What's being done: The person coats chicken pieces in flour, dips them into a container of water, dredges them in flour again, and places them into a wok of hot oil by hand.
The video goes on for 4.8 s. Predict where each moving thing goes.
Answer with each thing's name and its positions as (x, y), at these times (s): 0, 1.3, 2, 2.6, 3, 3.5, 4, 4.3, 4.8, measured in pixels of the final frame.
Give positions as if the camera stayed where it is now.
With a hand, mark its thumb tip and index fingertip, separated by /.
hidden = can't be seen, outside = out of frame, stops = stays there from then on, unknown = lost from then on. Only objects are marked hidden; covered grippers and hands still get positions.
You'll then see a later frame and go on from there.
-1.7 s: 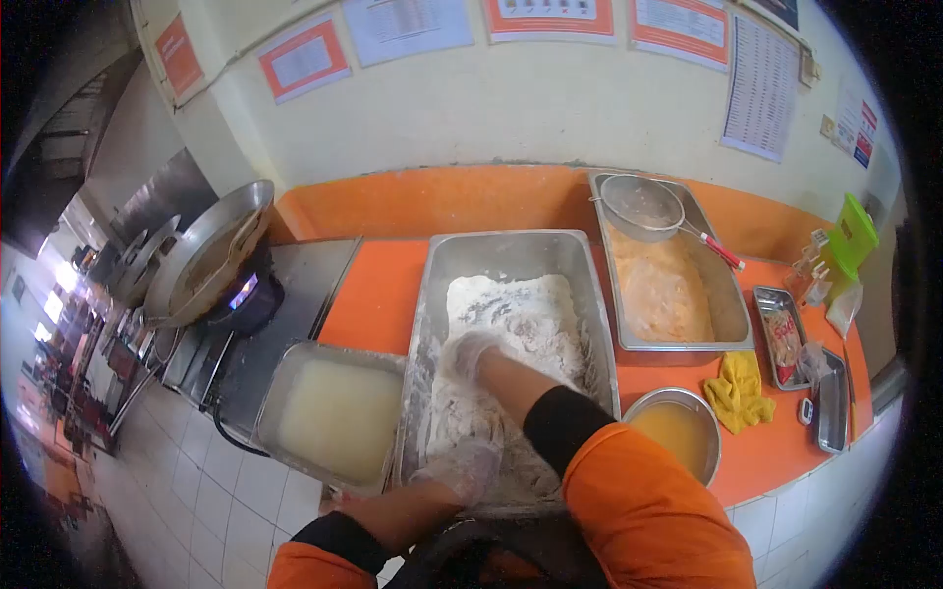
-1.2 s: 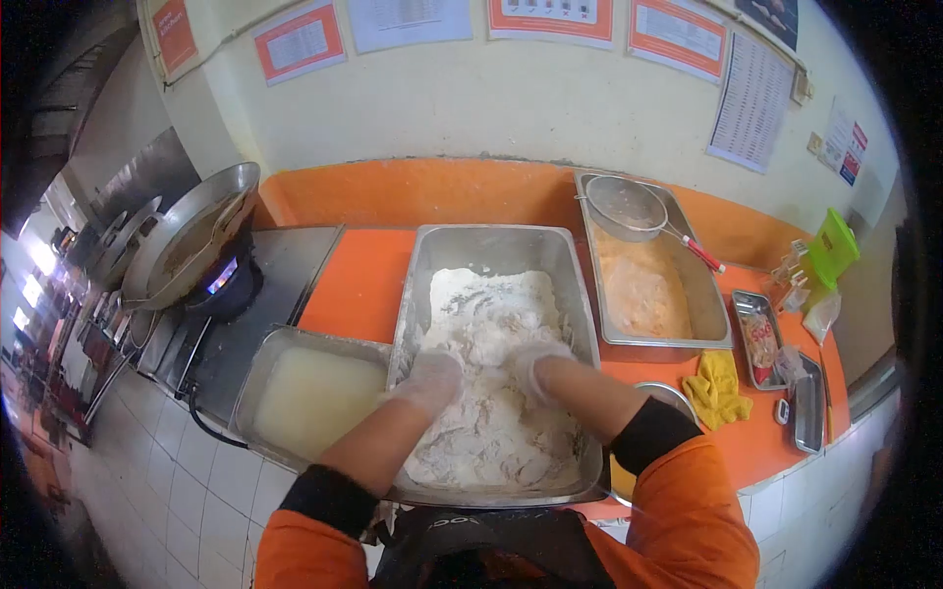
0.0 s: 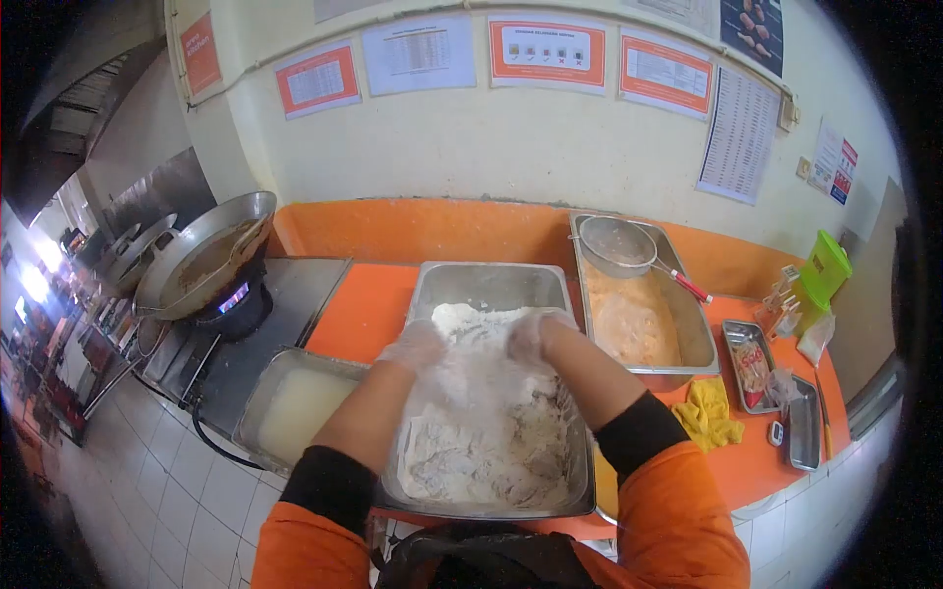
handful of floured chicken: (449, 348) (267, 268) (177, 297) hidden hidden hidden hidden hidden hidden
handful of floured chicken: (508, 350) (399, 274) (188, 275) hidden hidden hidden hidden hidden hidden
handful of floured chicken: hidden hidden hidden hidden hidden (481, 363) (307, 260) (177, 237) (171, 300)
handful of floured chicken: hidden hidden hidden hidden hidden (508, 367) (455, 286) (253, 197) (216, 268)
left hand: (441, 347)/(438, 347) (261, 246)/(265, 249) (165, 281)/(164, 281) (379, 346)/(376, 348) (487, 382)/(488, 372) (483, 355)/(486, 346) (310, 278)/(309, 272) (182, 245)/(181, 242) (164, 273)/(164, 270)
right hand: (512, 354)/(507, 350) (392, 222)/(395, 218) (180, 246)/(190, 242) (473, 348)/(472, 347) (519, 377)/(522, 379) (513, 365)/(519, 362) (448, 252)/(463, 251) (266, 172)/(274, 172) (210, 231)/(218, 227)

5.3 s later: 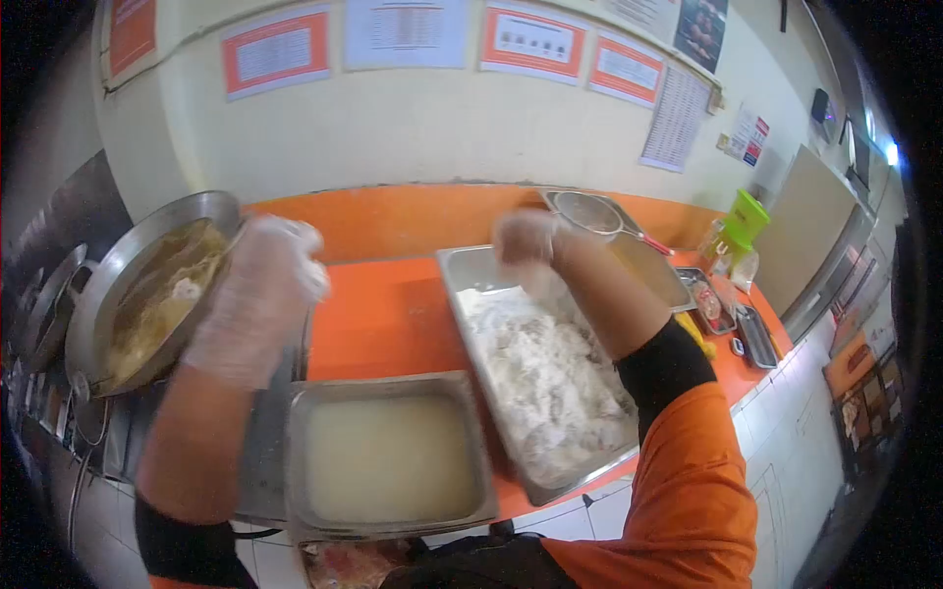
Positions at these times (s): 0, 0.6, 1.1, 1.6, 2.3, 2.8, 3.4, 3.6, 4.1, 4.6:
handful of floured chicken: hidden hidden (527, 307) (350, 246) (118, 352) hidden hidden hidden hidden hidden
handful of floured chicken: hidden hidden (588, 321) (505, 240) (147, 307) hidden hidden hidden hidden hidden
left hand: (301, 265)/(297, 266) (553, 329)/(546, 324) (529, 304)/(517, 299) (348, 259)/(349, 243) (91, 300)/(87, 298) (287, 265)/(288, 228) (515, 348)/(514, 338) (525, 340)/(521, 332) (540, 342)/(535, 336) (519, 330)/(505, 319)
right hand: (513, 263)/(517, 259) (568, 352)/(565, 344) (596, 312)/(594, 312) (540, 235)/(510, 243) (144, 267)/(150, 263) (488, 276)/(483, 273) (570, 376)/(567, 371) (568, 379)/(564, 375) (582, 348)/(579, 347) (573, 311)/(575, 311)

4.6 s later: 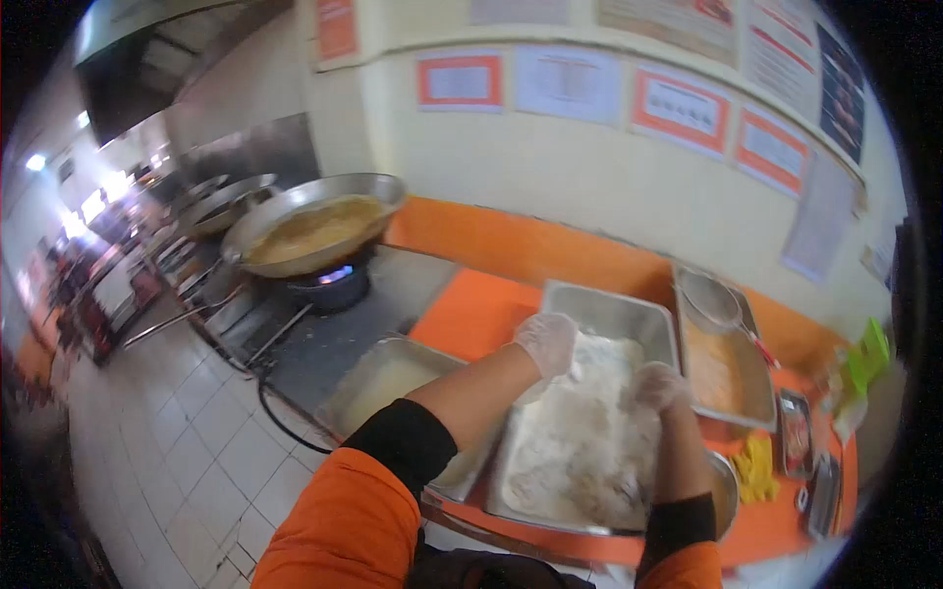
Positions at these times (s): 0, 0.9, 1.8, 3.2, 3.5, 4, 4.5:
handful of floured chicken: (572, 364) (285, 238) hidden hidden hidden hidden hidden
handful of floured chicken: (635, 395) (391, 199) hidden hidden hidden hidden hidden
left hand: (562, 353)/(556, 340) (285, 204)/(287, 204) (214, 228)/(219, 223) (585, 402)/(586, 399) (579, 370)/(580, 369) (585, 369)/(585, 364) (577, 369)/(578, 365)
right hand: (636, 372)/(640, 375) (399, 178)/(403, 179) (296, 152)/(299, 153) (604, 458)/(599, 456) (605, 458)/(606, 456) (647, 441)/(645, 441) (641, 454)/(637, 454)

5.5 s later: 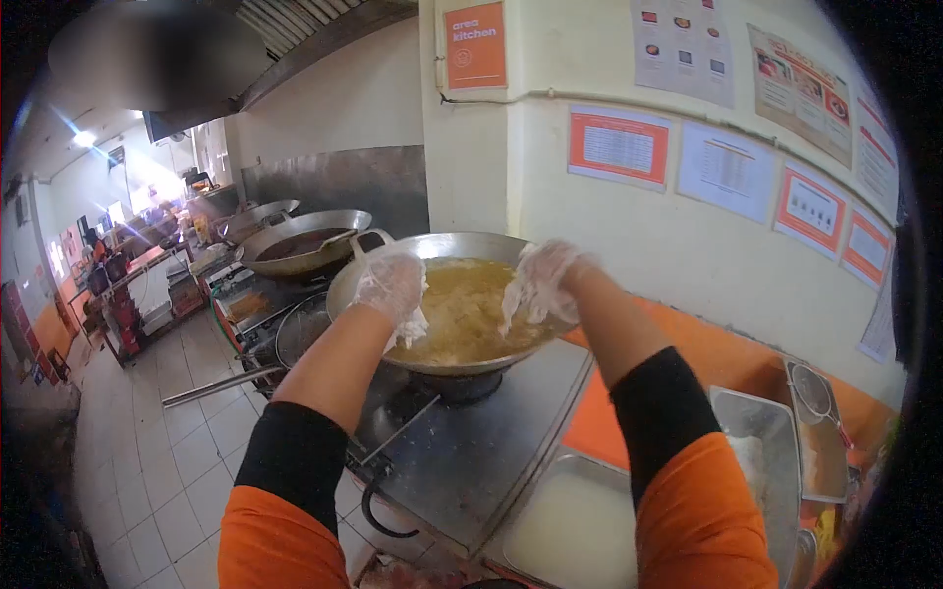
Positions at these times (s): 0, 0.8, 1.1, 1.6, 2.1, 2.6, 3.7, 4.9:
handful of floured chicken: hidden hidden hidden hidden (752, 517) (781, 488) (452, 292) hidden
handful of floured chicken: hidden hidden hidden hidden (757, 555) (734, 560) (708, 424) hidden
left hand: (410, 280)/(405, 279) (608, 322)/(614, 296) (734, 495)/(734, 491) (685, 550)/(687, 546) (744, 515)/(742, 512) (771, 465)/(768, 465) (457, 235)/(460, 220) (745, 438)/(748, 434)
right hand: (546, 295)/(542, 288) (749, 418)/(752, 417) (738, 572)/(738, 572) (744, 559)/(742, 558) (767, 550)/(763, 551) (749, 554)/(747, 552) (724, 393)/(721, 390) (727, 557)/(735, 547)

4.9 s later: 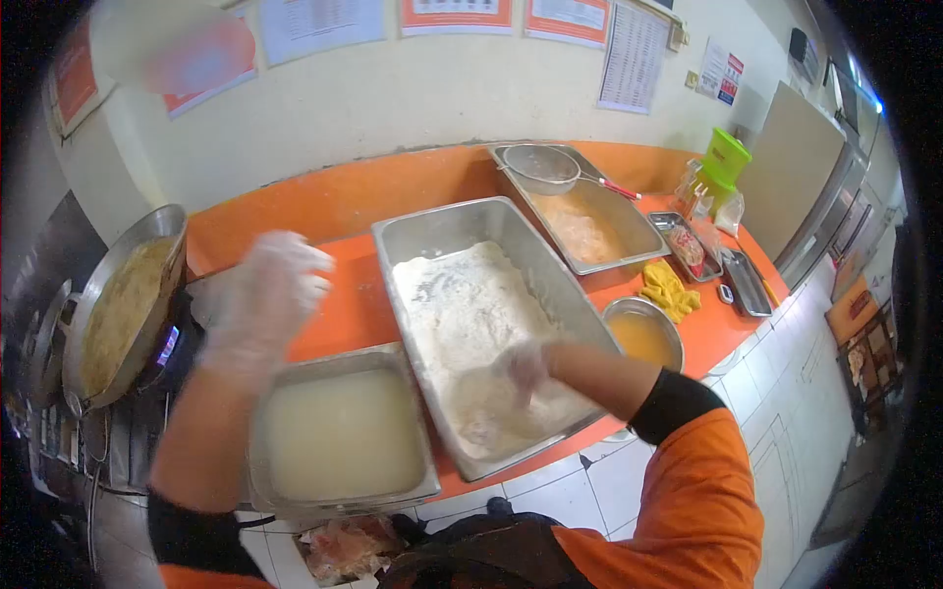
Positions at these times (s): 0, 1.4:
left hand: (315, 289)/(321, 281) (473, 356)/(467, 336)
right hand: (500, 387)/(508, 369) (539, 309)/(538, 306)

